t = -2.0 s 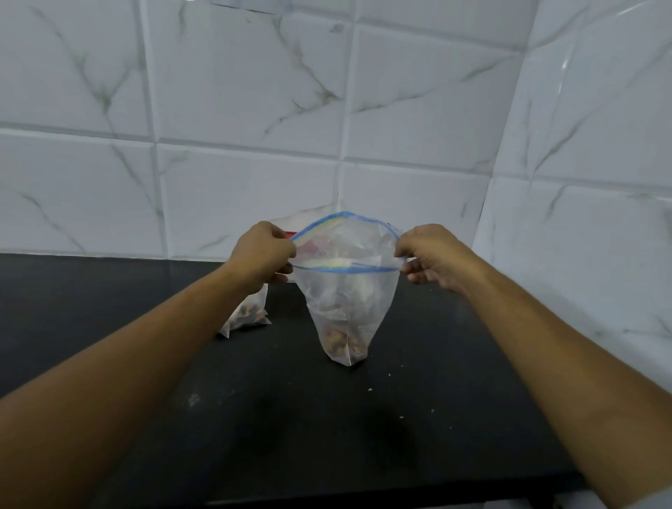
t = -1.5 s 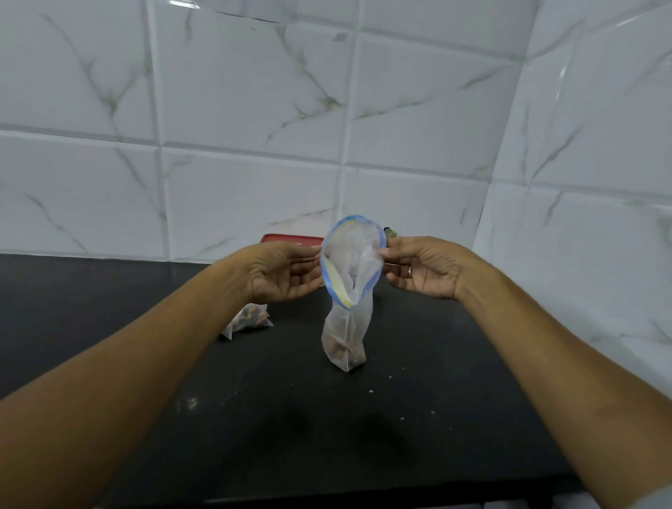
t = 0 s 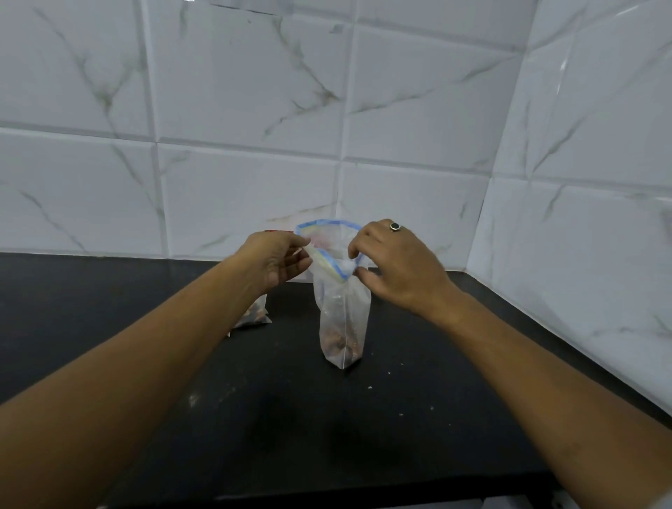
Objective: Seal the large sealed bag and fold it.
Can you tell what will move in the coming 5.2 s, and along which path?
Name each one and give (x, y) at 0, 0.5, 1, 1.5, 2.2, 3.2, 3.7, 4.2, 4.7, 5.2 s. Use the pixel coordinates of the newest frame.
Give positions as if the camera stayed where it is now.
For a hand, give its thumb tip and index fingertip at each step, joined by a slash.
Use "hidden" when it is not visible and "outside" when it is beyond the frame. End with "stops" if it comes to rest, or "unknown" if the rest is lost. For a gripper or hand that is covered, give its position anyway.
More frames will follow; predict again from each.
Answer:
large clear zip bag with blue seal: (342, 292) (346, 294) (345, 293) (347, 291) (349, 292) (345, 299) (348, 291) (346, 305) stops
left hand: (306, 244)/(304, 243) (336, 266)/(340, 246) (328, 252)/(327, 253) (340, 243)/(335, 244) (343, 248)/(337, 228) (349, 228)/(342, 230) (315, 218)/(317, 212) (333, 224)/(327, 246) (308, 219)/(317, 219) (342, 218)/(341, 211)
right hand: (359, 267)/(356, 257) (356, 259)/(364, 252) (369, 263)/(374, 256) (376, 242)/(374, 252) (370, 256)/(388, 249) (368, 229)/(368, 225) (382, 222)/(379, 225) (385, 227)/(388, 237) (376, 229)/(392, 236) (374, 229)/(370, 224)

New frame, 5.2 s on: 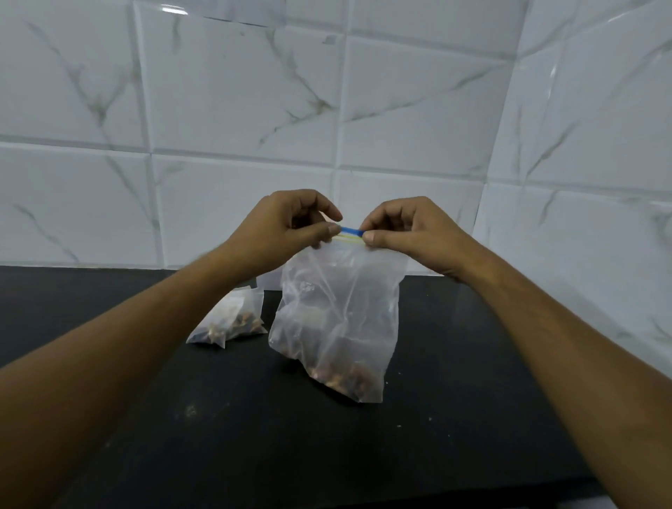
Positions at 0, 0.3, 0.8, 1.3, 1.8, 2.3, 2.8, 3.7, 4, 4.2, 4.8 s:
large clear zip bag with blue seal: (339, 313) (338, 309) (341, 305) (347, 307) (349, 298) (318, 266) (327, 270) (346, 274) (348, 273) (348, 275) (343, 280)
left hand: (335, 227)/(335, 220) (297, 225)/(297, 214) (305, 226)/(307, 235) (326, 214)/(326, 222) (312, 213)/(317, 219) (325, 176)/(324, 186) (323, 175)/(321, 188) (365, 210)/(353, 203) (359, 183)/(349, 206) (370, 205)/(373, 178) (334, 186)/(343, 188)
right hand: (368, 238)/(363, 233) (372, 231)/(366, 232) (390, 222)/(384, 225) (359, 225)/(354, 220) (374, 211)/(370, 203) (327, 239)/(343, 242) (360, 243)/(355, 246) (383, 253)/(380, 259) (385, 256)/(382, 259) (374, 240)/(378, 233) (377, 239)/(373, 240)

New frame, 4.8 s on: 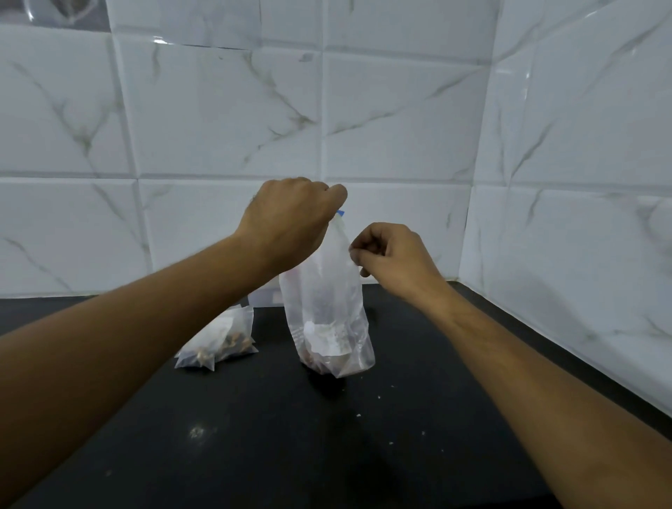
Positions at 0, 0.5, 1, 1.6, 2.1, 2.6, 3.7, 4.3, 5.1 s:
large clear zip bag with blue seal: (326, 296) (324, 299) (326, 301) (336, 302) (337, 295) (337, 292) (322, 288) (317, 291) (354, 286)
left hand: (310, 202)/(320, 204) (315, 204)/(315, 212) (322, 211)/(325, 208) (313, 233)/(320, 233) (326, 226)/(317, 223) (327, 227)/(332, 225) (260, 225)/(250, 224) (285, 215)/(281, 193) (257, 331)/(259, 328)
right hand: (357, 252)/(353, 254) (357, 254)/(353, 255) (360, 268)/(357, 268) (368, 233)/(366, 240) (378, 225)/(375, 232) (375, 205)/(373, 214) (412, 204)/(406, 205) (294, 221)/(301, 210) (339, 208)/(335, 202)

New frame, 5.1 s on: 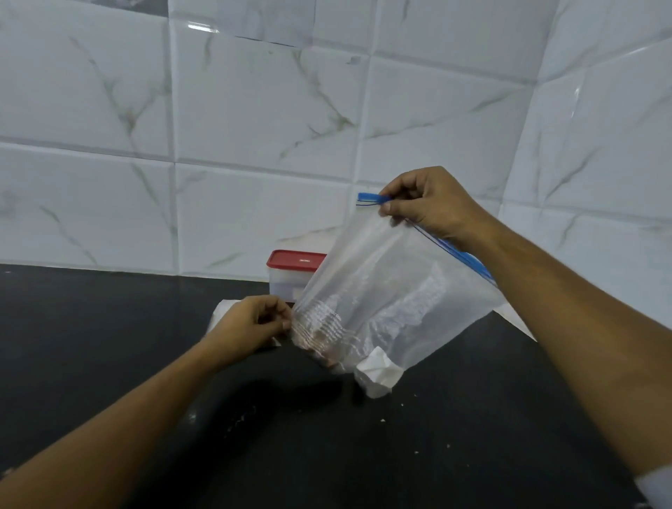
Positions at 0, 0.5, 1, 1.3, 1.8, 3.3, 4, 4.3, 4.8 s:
large clear zip bag with blue seal: (391, 292) (377, 301) (374, 299) (369, 300) (367, 298) (318, 291) (315, 285) (316, 285) (345, 293)
left hand: (287, 325)/(290, 323) (326, 222)/(327, 221) (325, 207)/(326, 213) (328, 223)/(322, 209) (323, 218)/(323, 208) (370, 211)/(362, 213) (365, 208)/(358, 210) (363, 208)/(355, 208) (309, 232)/(305, 224)
right hand: (385, 213)/(382, 206) (351, 220)/(353, 213) (356, 209)/(359, 212) (345, 206)/(347, 213) (337, 205)/(343, 204) (407, 295)/(407, 289) (382, 343)/(381, 338) (399, 328)/(398, 334) (406, 218)/(407, 218)

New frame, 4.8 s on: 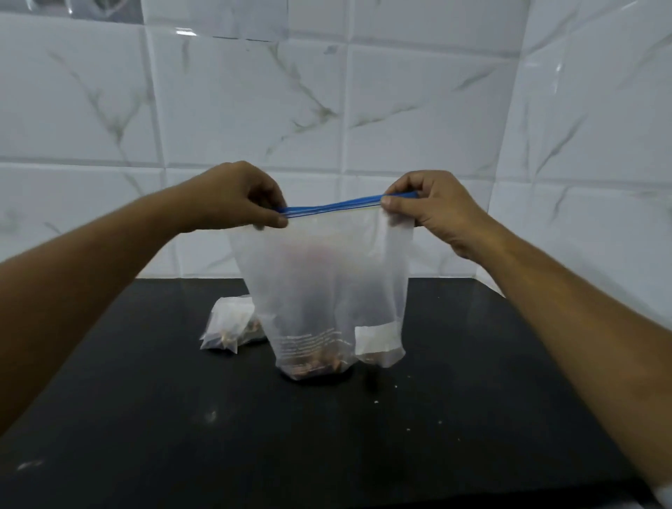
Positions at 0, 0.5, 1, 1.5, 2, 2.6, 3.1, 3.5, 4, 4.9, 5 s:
large clear zip bag with blue seal: (329, 281) (297, 295) (331, 283) (349, 274) (370, 274) (368, 370) (372, 369) (368, 359) (366, 347) (366, 332) (365, 330)
left hand: (288, 225)/(285, 217) (302, 201)/(303, 202) (308, 236)/(313, 216) (328, 202)/(323, 198) (346, 245)/(347, 235) (332, 411)/(338, 414) (346, 419)/(343, 414) (352, 407)/(349, 398) (352, 381)/(352, 378) (362, 359)/(365, 351) (359, 349)/(362, 345)
right hand: (384, 204)/(385, 204) (318, 207)/(328, 213) (383, 207)/(372, 199) (399, 199)/(395, 198) (420, 233)/(416, 231) (423, 419)/(424, 424) (408, 416)/(406, 414) (398, 404)/(398, 404) (387, 380)/(390, 382) (383, 357)/(382, 357) (375, 366)/(378, 356)

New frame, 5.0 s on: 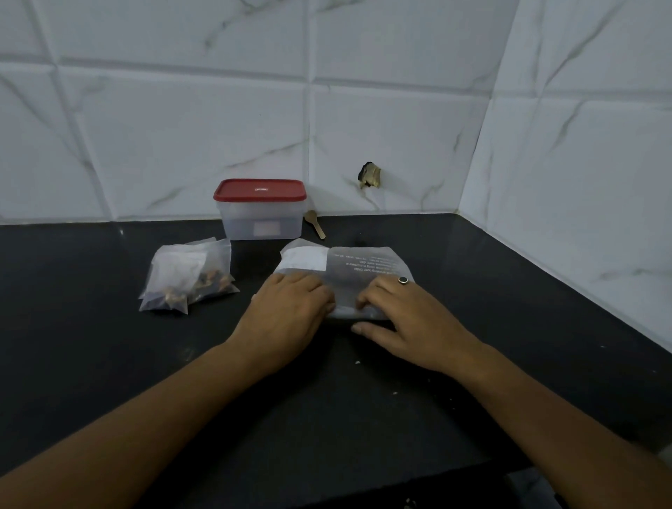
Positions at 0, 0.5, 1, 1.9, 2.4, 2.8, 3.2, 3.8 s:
large clear zip bag with blue seal: (343, 281) (341, 277) (338, 280) (336, 288) (337, 292) (337, 300) (336, 306) (338, 310)
left hand: (337, 304)/(339, 298) (329, 306)/(329, 300) (326, 330)/(332, 292) (331, 298)/(337, 278) (323, 323)/(324, 305) (332, 312)/(334, 284) (330, 310)/(327, 304) (332, 319)/(334, 298)
right hand: (356, 322)/(359, 310) (360, 306)/(356, 302) (366, 298)/(358, 298) (366, 301)/(356, 299) (365, 299)/(355, 291) (362, 303)/(354, 298) (362, 303)/(351, 297) (361, 304)/(349, 301)

